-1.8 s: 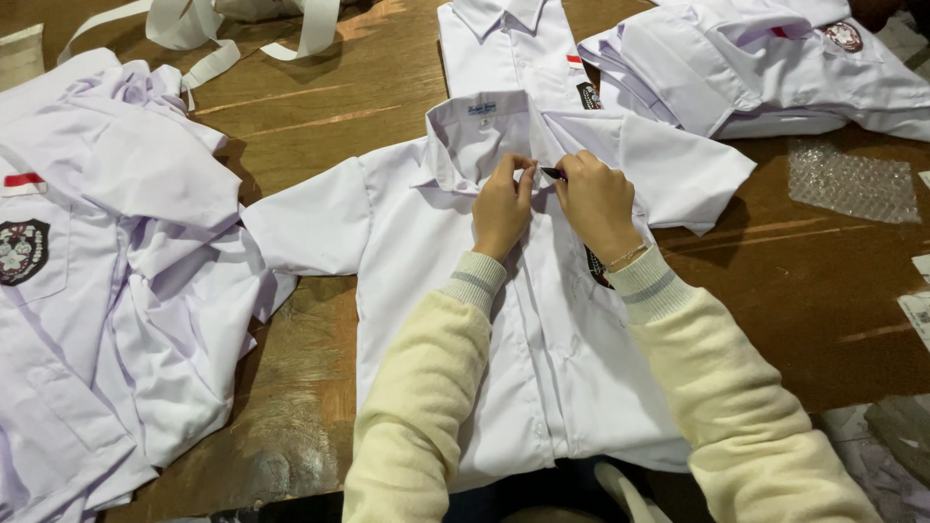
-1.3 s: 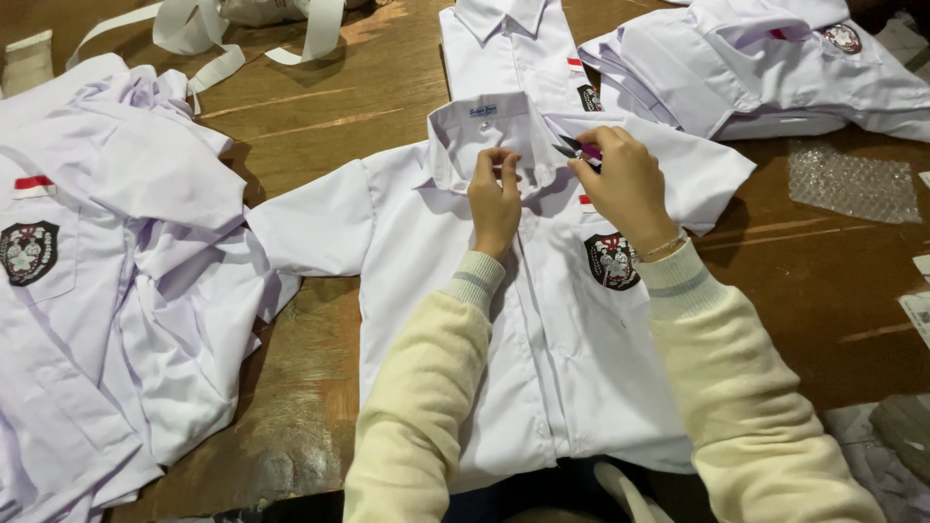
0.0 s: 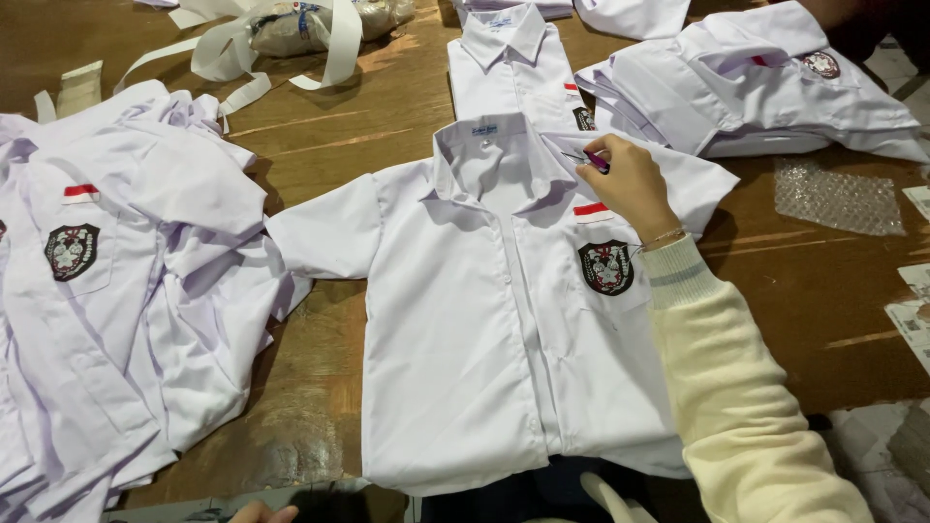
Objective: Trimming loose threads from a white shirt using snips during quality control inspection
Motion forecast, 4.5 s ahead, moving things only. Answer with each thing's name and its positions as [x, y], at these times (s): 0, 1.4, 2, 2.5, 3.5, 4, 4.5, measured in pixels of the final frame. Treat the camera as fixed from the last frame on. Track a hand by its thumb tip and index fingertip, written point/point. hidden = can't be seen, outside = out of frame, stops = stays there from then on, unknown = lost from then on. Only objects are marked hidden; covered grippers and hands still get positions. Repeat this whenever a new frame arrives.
purple-handled thread snips: [593, 160] [554, 196] [540, 200] [540, 196] [598, 149] [592, 147] [600, 144]
left hand: [301, 496]/[290, 505] [533, 195]/[530, 195] [532, 191]/[525, 193] [533, 192]/[526, 194] [354, 472]/[343, 474] unknown
right hand: [581, 172]/[587, 153] [559, 207]/[559, 191] [546, 210]/[553, 200] [548, 204]/[552, 200] [586, 155]/[596, 143] [582, 157]/[589, 141] [584, 150]/[595, 145]

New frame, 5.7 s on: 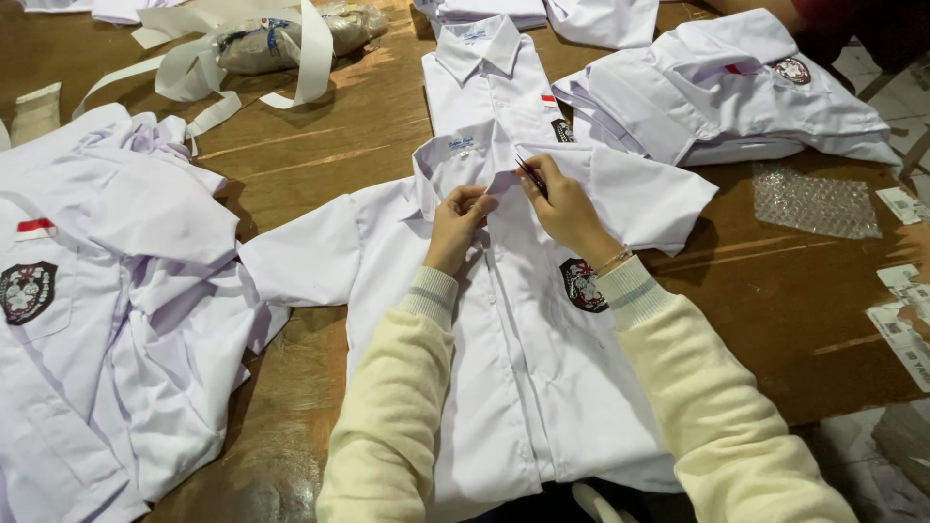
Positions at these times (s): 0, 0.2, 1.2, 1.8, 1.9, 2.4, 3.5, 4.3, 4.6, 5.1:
purple-handled thread snips: [532, 176] [549, 169] [561, 185] [553, 186] [556, 185] [560, 182] [552, 191] stops
left hand: [490, 196]/[487, 189] [494, 200]/[492, 196] [528, 227]/[520, 211] [531, 214]/[521, 217] [537, 214]/[523, 216] [526, 211]/[520, 211] [512, 206]/[512, 185] stops
right hand: [525, 182]/[522, 170] [540, 175]/[538, 163] [537, 200]/[550, 185] [536, 203]/[546, 188] [537, 203]/[546, 188] [540, 201]/[551, 187] [554, 206]/[556, 186] [544, 204]/[549, 194] stops

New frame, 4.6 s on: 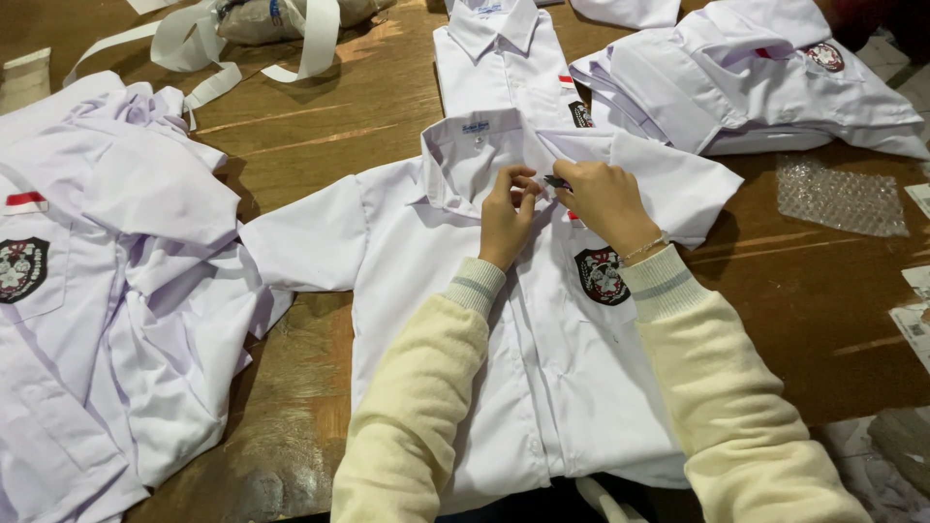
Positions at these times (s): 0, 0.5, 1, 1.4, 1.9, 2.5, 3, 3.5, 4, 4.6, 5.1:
purple-handled thread snips: [558, 182] [563, 181] [564, 182] [561, 181] [564, 181] [588, 149] [535, 296] [571, 295] [554, 230] stops
left hand: [531, 189]/[530, 174] [529, 192]/[530, 173] [525, 189]/[529, 172] [527, 192]/[531, 173] [528, 192]/[532, 172] [513, 185]/[516, 167] [514, 182]/[520, 169] [511, 218]/[514, 196] [524, 236]/[516, 227] [510, 231]/[519, 228] [517, 240]/[519, 203]
right hand: [560, 191]/[566, 181] [563, 192]/[566, 177] [565, 195]/[566, 179] [559, 190]/[564, 180] [562, 188]/[567, 180] [570, 161]/[590, 142] [528, 332]/[543, 300] [560, 312]/[555, 281] [547, 242]/[553, 225] [549, 251]/[549, 231] [551, 250]/[554, 229]

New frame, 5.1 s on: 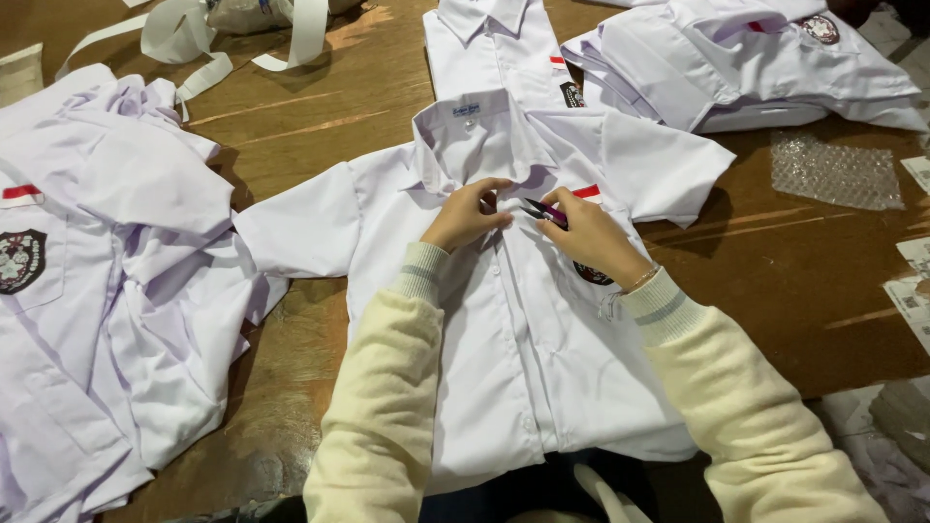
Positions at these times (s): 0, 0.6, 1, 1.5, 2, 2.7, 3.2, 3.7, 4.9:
purple-handled thread snips: [548, 212] [560, 194] [545, 152] [532, 168] [523, 168] [533, 165] [536, 175] [528, 181] [524, 187]
left hand: [511, 220]/[512, 184] [514, 227]/[517, 181] [508, 187]/[495, 160] [511, 178]/[507, 142] [476, 173]/[486, 165] [493, 172]/[499, 151] [489, 168]/[487, 165] [494, 172]/[495, 173] [498, 183]/[494, 182]
right hand: [543, 228]/[546, 208] [531, 206]/[545, 201] [538, 172]/[537, 155] [540, 190]/[529, 173] [530, 179]/[521, 171] [505, 188]/[524, 173] [511, 189]/[526, 183] [508, 193]/[522, 191] [528, 204]/[530, 177]

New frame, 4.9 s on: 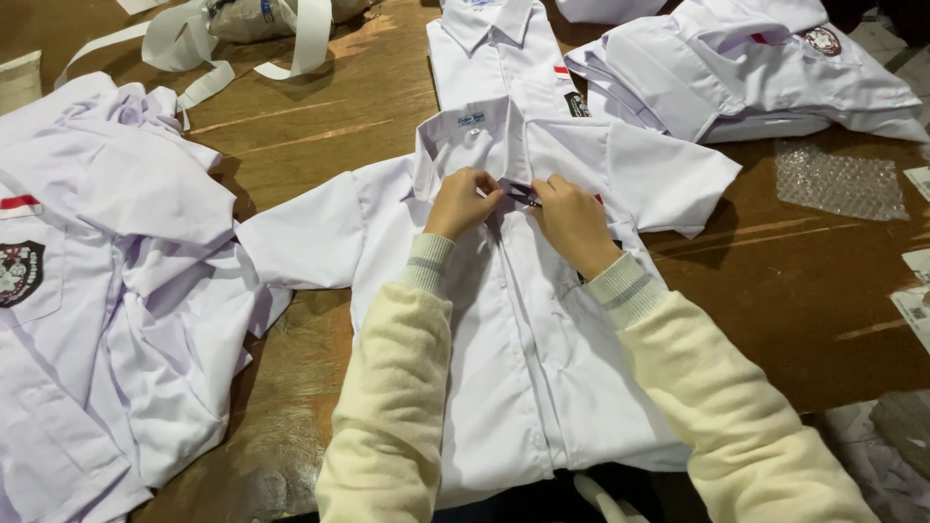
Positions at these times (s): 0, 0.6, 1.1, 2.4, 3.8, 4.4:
purple-handled thread snips: [527, 199] [527, 191] [524, 185] [519, 183] [539, 229] [528, 233]
right hand: [531, 216]/[533, 190] [528, 203]/[531, 199] [525, 197]/[535, 198] [519, 192]/[528, 191] [534, 242]/[540, 229] [522, 242]/[528, 229]

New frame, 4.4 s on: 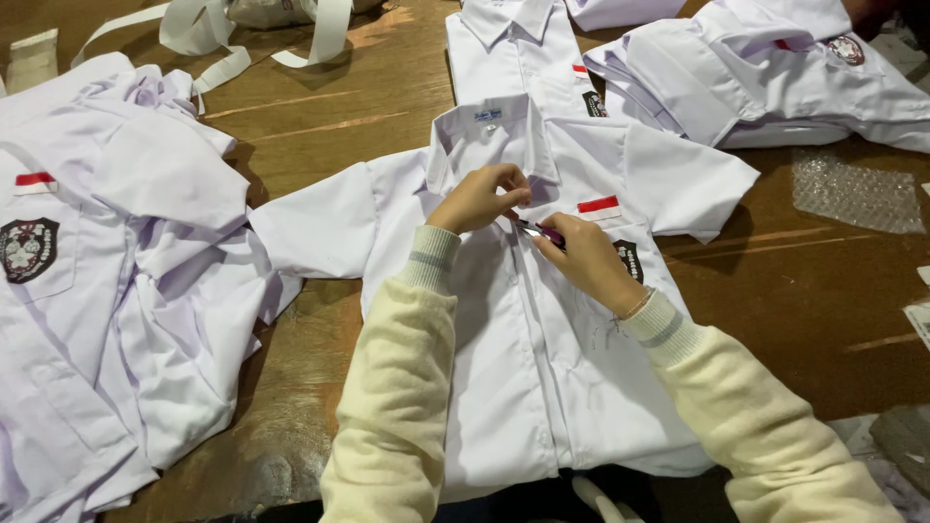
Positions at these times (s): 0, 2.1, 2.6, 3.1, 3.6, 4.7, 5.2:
purple-handled thread snips: [543, 232] [565, 224] [565, 222] [563, 222] [559, 231] [548, 235] [547, 234]
right hand: [537, 241]/[543, 229] [558, 231]/[565, 233] [555, 233]/[563, 222] [554, 233]/[561, 221] [557, 243]/[562, 226] [551, 248]/[550, 230] [549, 246]/[549, 230]

